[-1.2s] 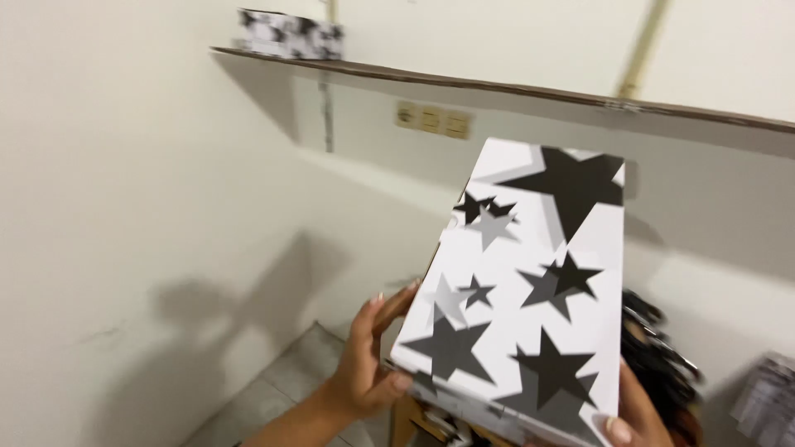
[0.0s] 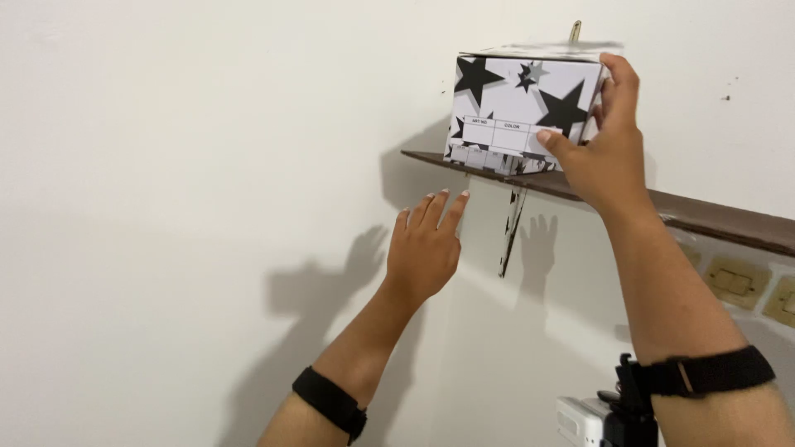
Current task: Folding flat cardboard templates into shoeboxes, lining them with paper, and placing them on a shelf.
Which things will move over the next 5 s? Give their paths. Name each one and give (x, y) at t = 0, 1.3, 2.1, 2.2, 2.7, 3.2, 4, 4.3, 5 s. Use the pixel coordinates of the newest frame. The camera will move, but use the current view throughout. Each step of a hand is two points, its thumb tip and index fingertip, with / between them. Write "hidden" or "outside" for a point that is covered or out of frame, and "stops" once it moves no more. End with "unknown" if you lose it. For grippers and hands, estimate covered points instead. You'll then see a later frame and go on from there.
white shoebox with black stars: (522, 106) (463, 90) (449, 93) (446, 92) (444, 94) (413, 92) (421, 85) (418, 81) hidden
white shoebox with black stars: (497, 161) (497, 161) (468, 168) (462, 164) (451, 159) (418, 147) (423, 148) (418, 138) (418, 138)
left hand: (451, 236)/(462, 195) (460, 152)/(443, 117) (488, 182)/(424, 112) (477, 177)/(417, 114) (456, 169)/(406, 111) (429, 161)/(388, 104) (423, 143)/(390, 100) (416, 149)/(411, 130) outside
right hand: (538, 134)/(596, 56) (488, 137)/(513, 93) (490, 135)/(495, 105) (492, 140)/(496, 110) (485, 137)/(492, 110) (478, 133)/(485, 108) (470, 135)/(484, 104) (434, 196)/(437, 163) outside

